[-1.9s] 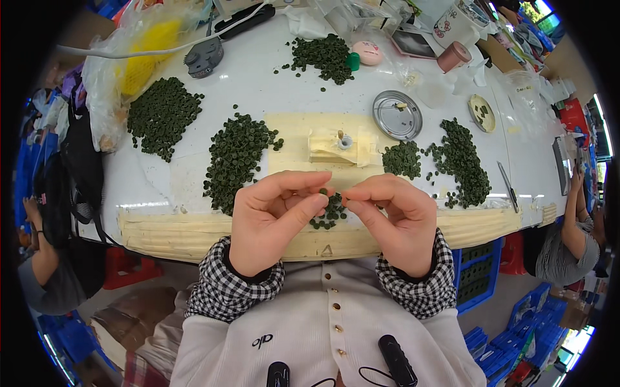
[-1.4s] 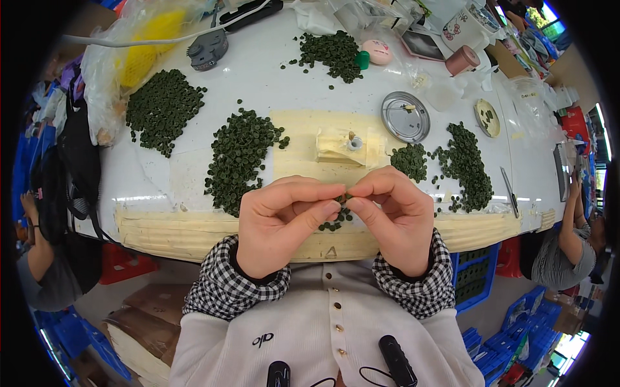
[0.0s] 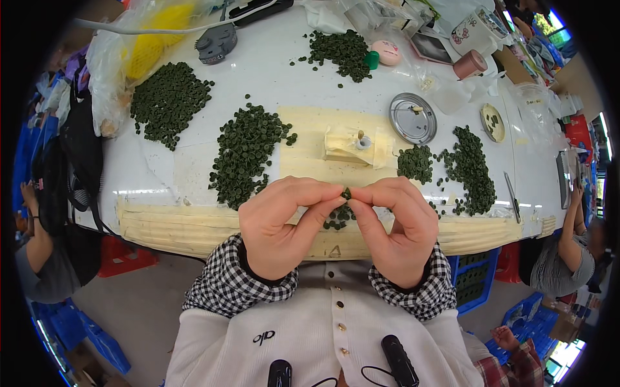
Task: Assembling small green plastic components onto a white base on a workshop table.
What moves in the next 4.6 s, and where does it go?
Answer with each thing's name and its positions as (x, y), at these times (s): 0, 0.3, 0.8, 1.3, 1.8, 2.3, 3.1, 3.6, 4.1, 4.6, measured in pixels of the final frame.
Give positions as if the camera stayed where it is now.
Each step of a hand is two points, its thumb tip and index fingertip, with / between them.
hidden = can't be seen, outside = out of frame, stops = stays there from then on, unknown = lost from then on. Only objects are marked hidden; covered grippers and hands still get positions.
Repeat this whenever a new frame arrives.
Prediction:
left hand: (331, 199)/(331, 186) (335, 201)/(336, 188) (333, 203)/(337, 184) (326, 200)/(335, 190) (332, 200)/(336, 185) (333, 207)/(340, 191) (334, 209)/(341, 193) (336, 210)/(342, 197) (338, 211)/(340, 196) (330, 206)/(328, 192)
right hand: (354, 203)/(357, 190) (358, 210)/(354, 192) (359, 211)/(350, 185) (354, 216)/(345, 192) (355, 217)/(348, 190) (360, 218)/(347, 197) (358, 206)/(359, 194) (354, 210)/(357, 199) (355, 210)/(355, 197) (368, 196)/(365, 180)

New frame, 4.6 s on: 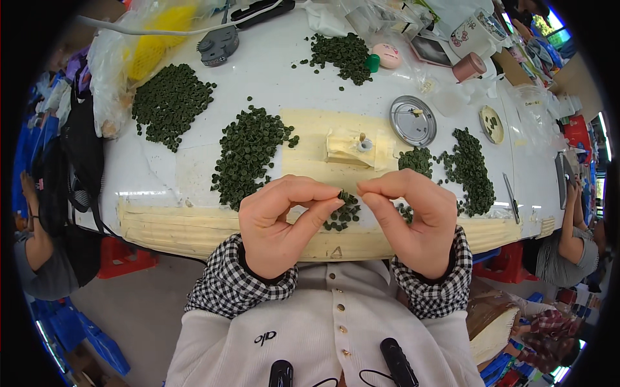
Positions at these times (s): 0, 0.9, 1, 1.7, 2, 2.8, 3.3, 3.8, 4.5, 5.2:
thin glue applicator pin with tan handle: (362, 137) (362, 137) (362, 137) (362, 137) (372, 134) (358, 185) (388, 137) (366, 133) stops
left hand: (332, 207)/(330, 193) (331, 208)/(334, 192) (331, 207)/(334, 191) (326, 199)/(331, 185) (329, 195)/(332, 181) (333, 200)/(332, 187) (331, 200)/(332, 185) (327, 196)/(328, 180) (326, 197)/(328, 179) (330, 200)/(331, 183)
right hand: (369, 197)/(366, 182) (355, 216)/(344, 194) (355, 215)/(345, 193) (380, 143)/(385, 123) (381, 137)/(388, 126) (365, 180)/(367, 169) (399, 128)/(403, 129) (374, 135)/(382, 129) (354, 217)/(343, 184) (354, 217)/(345, 186)

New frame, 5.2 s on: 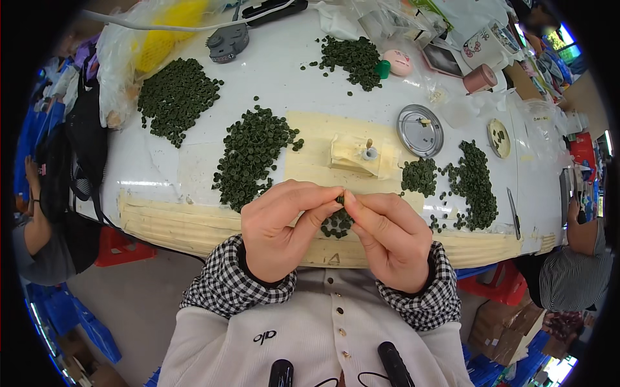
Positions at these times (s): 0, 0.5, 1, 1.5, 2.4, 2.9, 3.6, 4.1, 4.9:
small green plastic disc: (339, 199) (339, 202) (341, 204) (399, 205) hidden hidden hidden hidden hidden
small green plastic cap: (342, 199) (342, 202) (343, 204) (400, 205) hidden hidden hidden hidden hidden
small green plastic cap: hidden hidden hidden hidden (386, 212) (376, 208) (358, 203) (360, 202) (351, 209)
left hand: (331, 207)/(333, 190) (331, 210)/(334, 192) (330, 210)/(338, 192) (306, 206)/(308, 192) (273, 170)/(270, 164) (281, 183)/(281, 178) (332, 207)/(343, 190) (334, 210)/(339, 196) (336, 221)/(339, 205)
right hand: (355, 226)/(347, 195) (357, 227)/(348, 197) (355, 229)/(346, 200) (408, 212)/(413, 204) (391, 221)/(395, 212) (380, 225)/(380, 212) (363, 216)/(363, 198) (364, 211)/(367, 199) (358, 214)/(362, 205)

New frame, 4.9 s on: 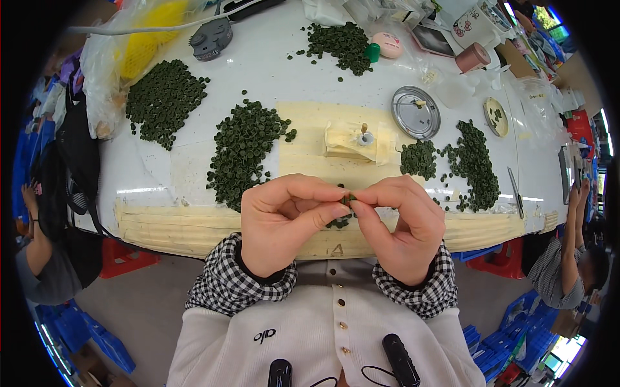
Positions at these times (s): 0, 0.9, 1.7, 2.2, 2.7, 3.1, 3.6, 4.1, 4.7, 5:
thin glue applicator pin with tan handle: (364, 129) (364, 129) (364, 129) (364, 129) (364, 129) (362, 127) (359, 180) (354, 181) (365, 128) (365, 128)
small green plastic disc: (346, 200) (345, 194) (341, 193) (342, 194) (339, 189) (337, 188) (340, 189) (338, 190) (334, 186) (330, 184)
small green plastic cap: (351, 197) (348, 193) (344, 193) (345, 194) (342, 189) (340, 188) (343, 189) (341, 190) (337, 186) (334, 184)
left hand: (336, 212)/(338, 194) (335, 208)/(339, 189) (329, 203)/(335, 187) (331, 203)/(338, 188) (329, 201)/(332, 183) (327, 200)/(329, 182) (329, 201)/(330, 183) (326, 199)/(330, 186) (326, 196)/(327, 178) (319, 195)/(320, 179)
right hand: (358, 203)/(361, 192) (358, 214)/(353, 192) (356, 214)/(347, 184) (356, 214)/(345, 187) (390, 149)/(396, 125) (374, 132)/(382, 121) (374, 167)/(368, 160) (368, 172)/(366, 163) (383, 133)/(388, 120) (357, 212)/(343, 179)

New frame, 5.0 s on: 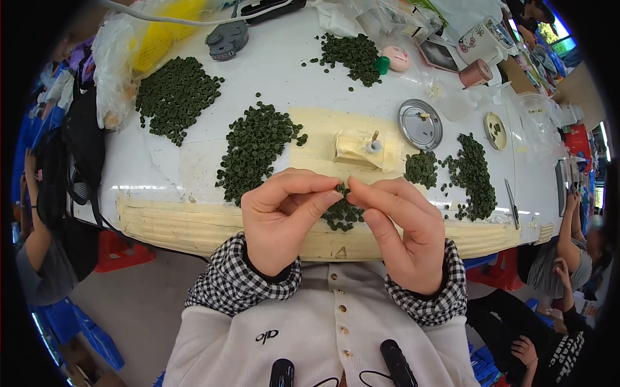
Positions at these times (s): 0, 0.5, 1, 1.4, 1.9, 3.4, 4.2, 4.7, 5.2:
small green plastic disc: (340, 188) (343, 193) (345, 193) (345, 194) (349, 197) hidden hidden hidden hidden
left hand: (328, 197)/(331, 182) (333, 202)/(337, 191) (335, 202)/(340, 187) (333, 205)/(339, 189) (337, 205)/(345, 191) (322, 198)/(325, 188) (283, 165)/(298, 144) (284, 164)/(292, 150) (272, 167)/(280, 161)
right hand: (365, 215)/(354, 183) (360, 218)/(349, 189) (363, 218)/(351, 189) (365, 219)/(353, 190) (369, 218)/(356, 192) (417, 198)/(419, 183) (401, 220)/(405, 214) (393, 227)/(393, 219) (385, 233)/(386, 224)

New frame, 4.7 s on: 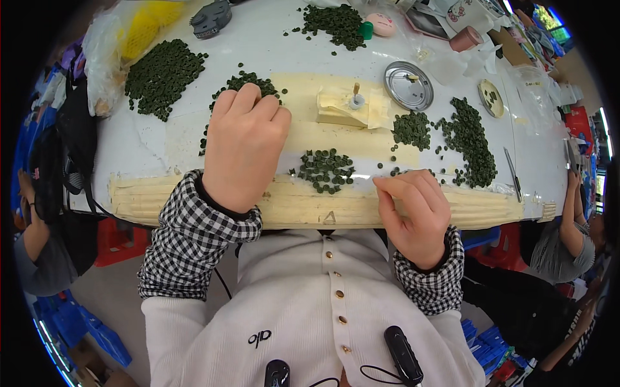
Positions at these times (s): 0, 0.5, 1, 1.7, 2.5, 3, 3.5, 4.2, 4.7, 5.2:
small green plastic cap: hidden hidden hidden (344, 152) (334, 151) (334, 153) (335, 154) (328, 152) stops
left hand: (268, 130)/(276, 115) (255, 133)/(263, 125) (267, 153)/(264, 138) (318, 161)/(324, 137) (319, 164)/(325, 142) (321, 162)/(328, 145) (320, 166)/(327, 146) (315, 161)/(323, 143) stops
right hand: (385, 191)/(384, 181) (377, 198)/(376, 187) (357, 183)/(348, 172) (349, 160)/(346, 147) (346, 156)/(349, 144) (345, 155)/(350, 146) (345, 160)/(347, 147) (340, 173)/(331, 152) (344, 169)/(336, 145) (342, 167)/(334, 143)

